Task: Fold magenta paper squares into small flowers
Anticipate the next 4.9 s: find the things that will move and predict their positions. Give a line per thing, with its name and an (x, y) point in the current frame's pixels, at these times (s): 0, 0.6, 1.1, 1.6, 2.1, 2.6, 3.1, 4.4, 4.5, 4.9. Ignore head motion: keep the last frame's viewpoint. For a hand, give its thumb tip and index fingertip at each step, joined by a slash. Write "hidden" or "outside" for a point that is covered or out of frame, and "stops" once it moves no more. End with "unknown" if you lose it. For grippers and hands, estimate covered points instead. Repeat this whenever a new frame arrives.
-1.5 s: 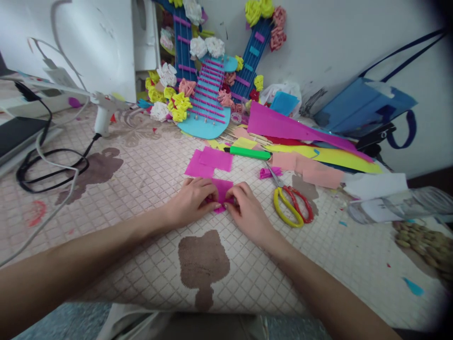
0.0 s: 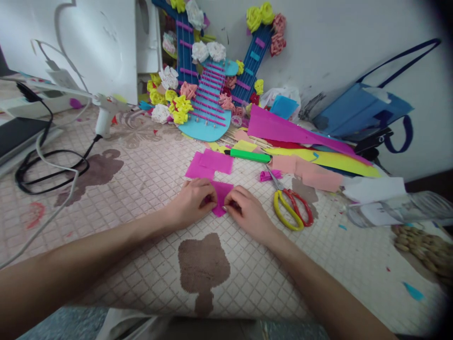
left hand: (214, 202)/(214, 205) (215, 208)/(216, 205) (213, 210)/(215, 207) (215, 210)/(216, 208) (219, 212)/(216, 206) (213, 206)/(216, 205) (213, 205)/(215, 205) (215, 208)/(213, 205) (216, 210)/(212, 205) (220, 210)/(211, 203)
right hand: (228, 206)/(227, 208) (225, 211)/(225, 207) (232, 213)/(230, 214) (233, 214)/(230, 216) (230, 213)/(230, 215) (227, 208)/(227, 211) (228, 208)/(226, 210) (222, 216)/(225, 209) (221, 217)/(224, 209) (227, 206)/(228, 203)

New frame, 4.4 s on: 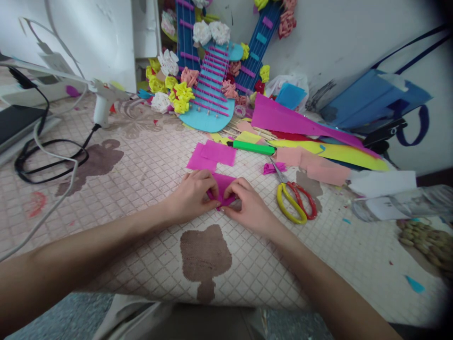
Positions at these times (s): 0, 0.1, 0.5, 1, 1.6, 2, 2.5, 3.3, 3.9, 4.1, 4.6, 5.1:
folded magenta paper square: (222, 188) (222, 188) (222, 189) (222, 190) (227, 184) (230, 185) (221, 191) (225, 196) stops
left hand: (217, 200)/(214, 197) (217, 202)/(213, 197) (222, 202)/(212, 195) (210, 191)/(210, 191) (217, 186)/(215, 167) (218, 189)/(214, 192) (217, 179)/(215, 184) (216, 201)/(216, 203) (213, 204)/(214, 209) (217, 202)/(217, 205) (216, 206)/(211, 202) (215, 200)/(215, 202)
right hand: (224, 208)/(226, 201) (223, 209)/(226, 201) (229, 198)/(230, 195) (232, 193)/(233, 191) (235, 180)/(241, 179) (240, 182)/(245, 164) (249, 191)/(235, 178) (241, 206)/(233, 204) (236, 210)/(234, 214) (233, 207)/(233, 209) stops

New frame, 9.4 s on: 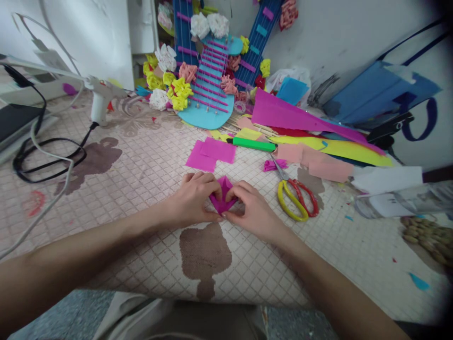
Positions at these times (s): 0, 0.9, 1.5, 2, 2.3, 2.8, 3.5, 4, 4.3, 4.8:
folded magenta paper square: (224, 195) (223, 194) (223, 194) (224, 193) (222, 194) (226, 195) (222, 196) (220, 192) (223, 182) (221, 188)
left hand: (220, 217)/(217, 201) (216, 203)/(217, 201) (218, 205)/(217, 201) (216, 199)/(217, 201) (209, 194)/(215, 192) (222, 201)/(220, 199) (216, 182)/(213, 178) (222, 177)/(218, 171) (217, 184)/(220, 168) (216, 190)/(216, 180)
right hand: (228, 211)/(228, 205) (230, 202)/(230, 203) (228, 209)/(227, 203) (222, 205)/(227, 202) (220, 208)/(228, 203) (229, 202)/(231, 196) (235, 187)/(235, 187) (235, 189)/(233, 186) (243, 186)/(233, 183) (236, 196)/(231, 196)

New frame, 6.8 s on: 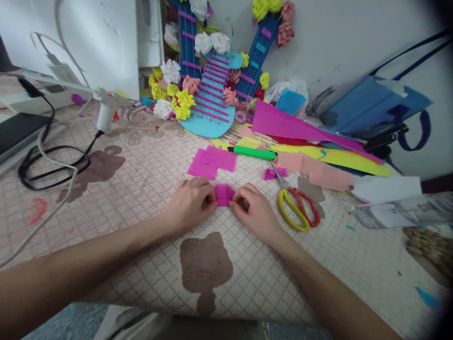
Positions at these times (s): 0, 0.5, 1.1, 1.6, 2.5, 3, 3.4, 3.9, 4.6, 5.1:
folded magenta paper square: (224, 195) (224, 194) (224, 195) (224, 195) (223, 195) (219, 182) (224, 193) (227, 200) (226, 204) (226, 206)
left hand: (212, 201)/(210, 204) (214, 199)/(210, 202) (213, 200)/(209, 202) (217, 200)/(216, 202) (215, 190)/(214, 182) (215, 185)/(211, 185) (227, 194)/(221, 197) (210, 197)/(215, 198) (216, 204)/(218, 206) (214, 206)/(217, 207)
right hand: (235, 204)/(236, 207) (235, 203)/(235, 206) (234, 203)/(235, 206) (233, 202)/(231, 204) (240, 197)/(238, 195) (246, 191)/(245, 189) (229, 205)/(224, 202) (244, 201)/(233, 199) (239, 210)/(232, 208) (237, 214)/(233, 214)

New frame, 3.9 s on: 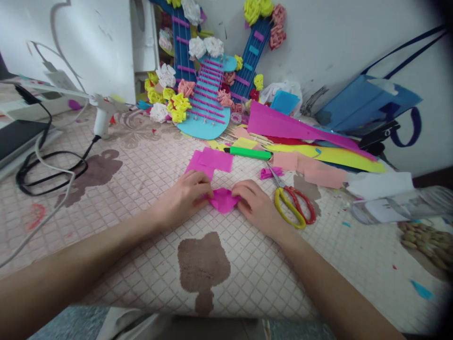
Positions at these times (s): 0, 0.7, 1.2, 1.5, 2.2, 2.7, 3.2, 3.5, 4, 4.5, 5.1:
left hand: (207, 197)/(212, 199) (213, 205)/(215, 207) (211, 207)/(214, 208) (210, 209)/(213, 209) (211, 206)/(210, 210) (212, 206)/(210, 209) (213, 206)/(209, 209) (212, 205)/(209, 209) (211, 205)/(208, 208) (210, 205)/(209, 209) (215, 206)/(215, 207)
right hand: (240, 201)/(230, 199) (235, 209)/(229, 208) (233, 214)/(230, 214) (233, 216)/(229, 215) (234, 216)/(232, 216) (235, 212)/(235, 216) (235, 212)/(235, 215) (236, 211)/(235, 216) (235, 211)/(235, 215) (235, 211)/(234, 214) (227, 211)/(228, 212)

